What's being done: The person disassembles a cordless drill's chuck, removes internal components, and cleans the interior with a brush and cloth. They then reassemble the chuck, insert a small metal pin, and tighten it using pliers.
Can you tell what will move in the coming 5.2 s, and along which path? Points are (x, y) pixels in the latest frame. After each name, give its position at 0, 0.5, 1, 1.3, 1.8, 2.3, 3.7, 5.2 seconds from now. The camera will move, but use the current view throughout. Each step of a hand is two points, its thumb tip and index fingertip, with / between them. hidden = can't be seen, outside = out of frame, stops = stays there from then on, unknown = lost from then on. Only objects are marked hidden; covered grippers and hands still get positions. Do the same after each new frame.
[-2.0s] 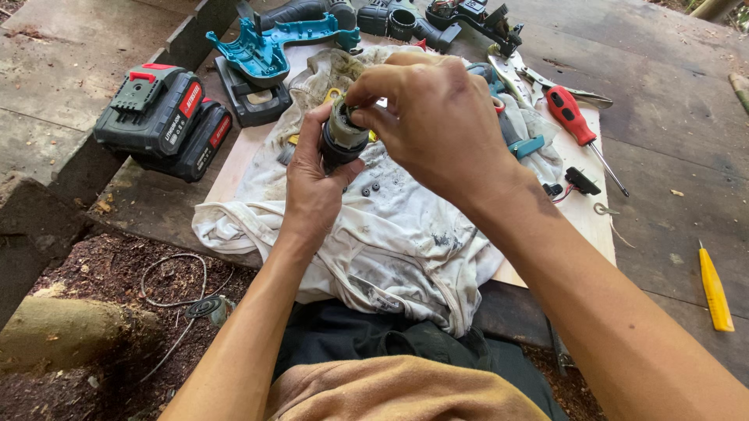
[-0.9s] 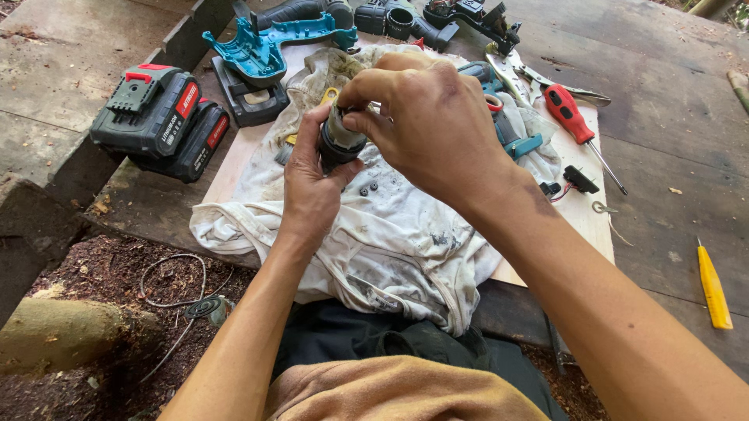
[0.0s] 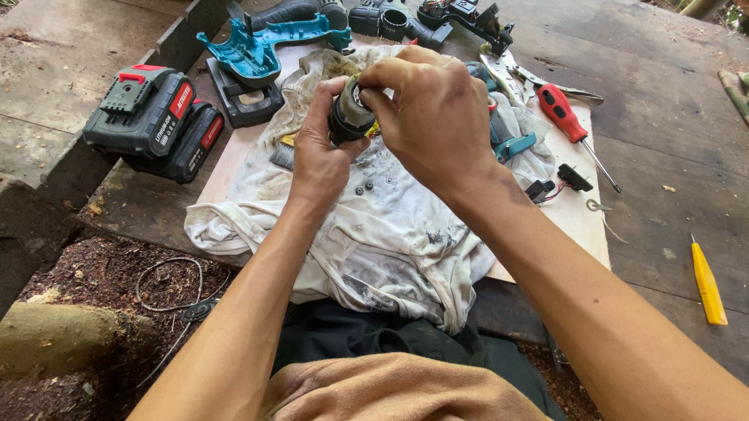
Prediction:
right hand: (365, 92)/(366, 78) (367, 84)/(372, 72) (365, 93)/(373, 81) (367, 93)/(362, 74) (374, 91)/(380, 77) (369, 92)/(382, 87) (369, 97)/(372, 86) (369, 98)/(372, 84)

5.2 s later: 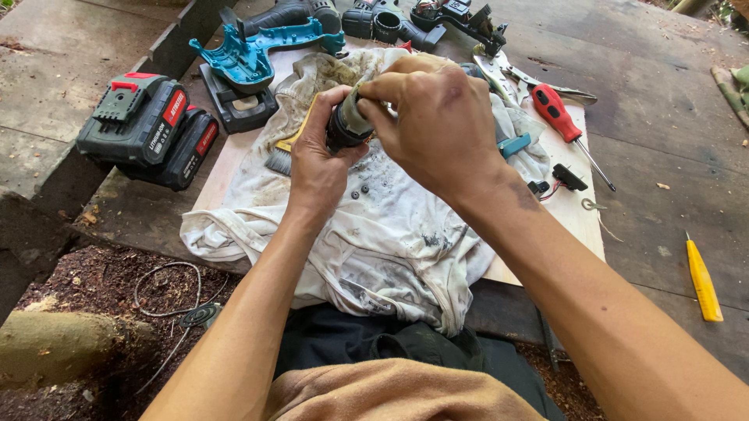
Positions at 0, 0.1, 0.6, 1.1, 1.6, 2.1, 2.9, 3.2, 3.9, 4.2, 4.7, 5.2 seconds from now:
drill gearbox and chuck assembly: (349, 120) (351, 120) (351, 120) (352, 120) (352, 118) (350, 119) (353, 98) (351, 100) (351, 102) (352, 103) (360, 80) (357, 73)
round gear carrier plate with pinion: hidden hidden hidden hidden hidden hidden (358, 70) (357, 77) (357, 80) (358, 90) (360, 72) (361, 57)
left hand: (374, 147)/(353, 94) (374, 148)/(355, 95) (373, 147)/(354, 95) (373, 151)/(357, 97) (372, 148)/(354, 94) (372, 149)/(351, 91) (370, 138)/(355, 78) (368, 142)/(355, 83) (368, 144)/(356, 86) (377, 135)/(359, 81) (395, 109)/(373, 51) (389, 105)/(356, 36)
right hand: (366, 103)/(369, 89) (366, 100)/(367, 84) (363, 103)/(367, 87) (366, 100)/(375, 90) (373, 107)/(374, 95) (371, 107)/(366, 97) (370, 61)/(358, 48) (366, 71)/(356, 59) (371, 76)/(356, 71) (365, 89)/(355, 76) (368, 62)/(371, 46) (375, 39)/(374, 20)

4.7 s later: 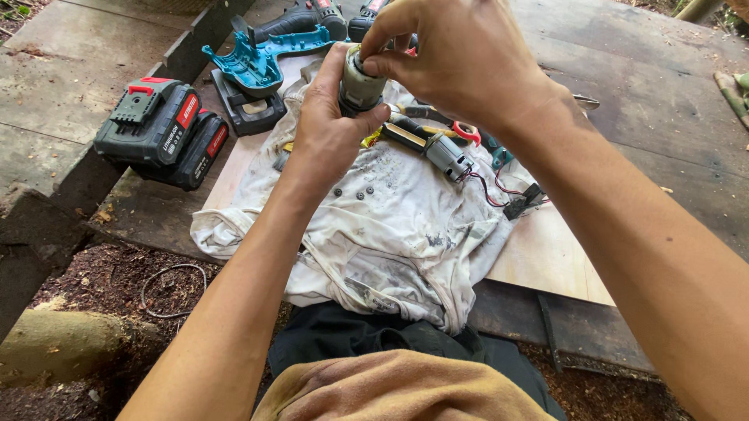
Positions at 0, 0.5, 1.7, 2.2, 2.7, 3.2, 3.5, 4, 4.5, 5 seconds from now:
drill gearbox and chuck assembly: (362, 83) (359, 76) (356, 90) (332, 89) (353, 95) (352, 107) (345, 100) (347, 102) (349, 96) (356, 100)
metal ring gear: hidden hidden hidden (334, 76) (359, 84) (363, 91) (372, 112) (385, 145) (397, 176) (397, 176)
round gear carrier plate with pinion: (360, 74) (362, 60) (363, 72) (385, 153) (383, 178) (383, 178) (383, 178) (383, 178) (383, 138) (384, 78)
left hand: (395, 111)/(374, 54) (390, 107)/(357, 40) (384, 118)/(355, 59) (364, 116)/(336, 63) (378, 130)/(355, 69) (373, 136)/(372, 86) (376, 135)/(354, 75) (378, 136)/(356, 78) (381, 133)/(357, 75) (385, 136)/(364, 75)
right hand: (368, 64)/(371, 49) (375, 42)/(373, 24) (377, 65)/(367, 45) (397, 146)/(389, 135) (387, 90)/(379, 77) (367, 119)/(379, 100) (399, 123)/(411, 118) (393, 171)/(401, 159) (385, 155)/(398, 150) (379, 89)/(386, 63)

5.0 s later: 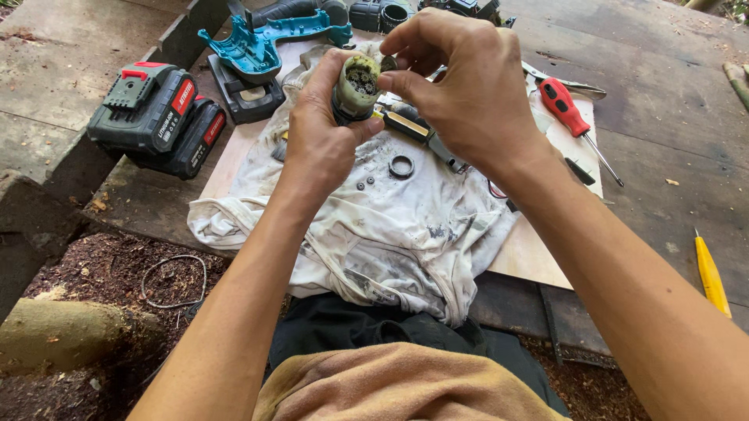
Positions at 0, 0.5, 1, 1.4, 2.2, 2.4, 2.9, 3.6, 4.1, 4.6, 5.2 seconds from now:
drill gearbox and chuck assembly: (357, 88) (361, 89) (361, 89) (363, 89) (363, 84) (363, 82) (364, 80) (366, 80) (371, 79) (370, 81) (357, 98)
round gear carrier plate with pinion: (387, 63) (372, 76) (370, 77) (368, 77) (367, 76) (369, 74) (368, 72) (369, 69) (376, 68) (374, 71) (363, 92)
left hand: (387, 125)/(366, 61) (390, 126)/(368, 60) (392, 121)/(361, 48) (393, 124)/(372, 61) (393, 120)/(365, 51) (392, 121)/(366, 51) (393, 113)/(367, 43) (398, 114)/(374, 47) (398, 115)/(368, 39) (396, 119)/(367, 43) (390, 129)/(375, 74)
right hand: (382, 76)/(389, 48) (379, 70)/(381, 50) (378, 72)/(370, 53) (371, 78)/(365, 52) (382, 62)/(380, 50) (385, 63)/(381, 54) (391, 54)/(388, 50) (387, 50)/(387, 41) (392, 63)/(396, 52) (395, 73)/(401, 52) (380, 85)/(387, 79)

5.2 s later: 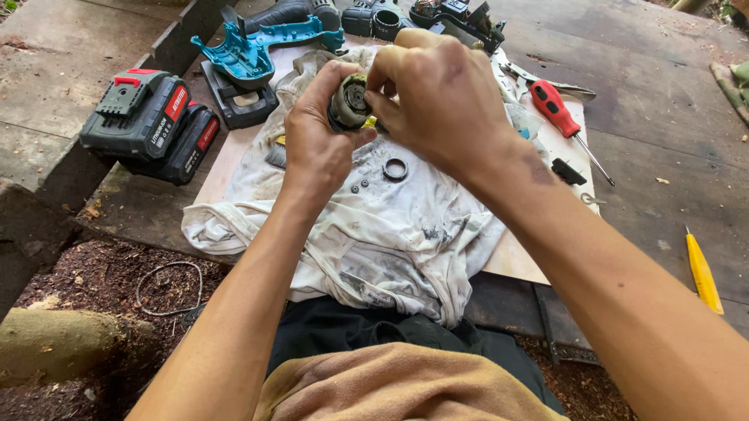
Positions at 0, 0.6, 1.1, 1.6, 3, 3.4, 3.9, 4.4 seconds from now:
drill gearbox and chuck assembly: (351, 102) (354, 101) (347, 104) (335, 99) (358, 75) (351, 86) (339, 98) (340, 119)
round gear carrier plate with pinion: (356, 96) (360, 93) hidden hidden (358, 62) (351, 77) (340, 93) (344, 119)
left hand: (384, 132)/(369, 78) (379, 121)/(371, 68) (376, 112)/(370, 76) (367, 108)/(353, 68) (395, 120)/(368, 51) (387, 127)/(365, 59) (374, 131)/(353, 77) (364, 140)/(354, 91)
right hand: (373, 88)/(380, 82) (368, 82)/(375, 76) (356, 95)/(354, 84) (344, 100)/(340, 90) (353, 148)/(377, 98) (358, 141)/(374, 72) (359, 154)/(384, 88) (376, 135)/(384, 92)

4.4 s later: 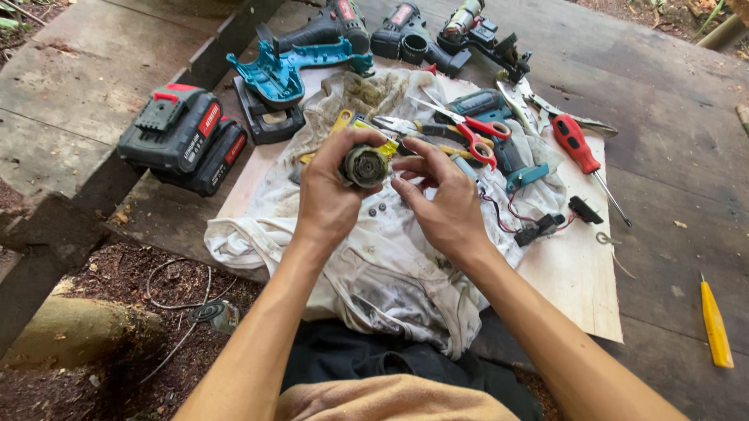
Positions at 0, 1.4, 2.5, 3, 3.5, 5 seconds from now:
drill gearbox and chuck assembly: (363, 167) (344, 147) (359, 139) (359, 140) (355, 141) (345, 135)
round gear carrier plate with pinion: (366, 167) (344, 148) (361, 139) (360, 140) (358, 140) (345, 133)
small planet gear: (382, 207) (384, 198) (392, 134) (387, 135) (369, 135) (379, 201)
left hand: (385, 186)/(378, 143) (380, 159)/(334, 125) (384, 159)/(351, 117) (383, 158)/(351, 118) (376, 157)/(352, 118) (382, 148)/(340, 111)
right hand: (397, 182)/(406, 140) (386, 199)/(390, 189) (391, 139)/(404, 135) (385, 140)/(396, 135) (370, 141)/(380, 129) (390, 149)/(402, 143)

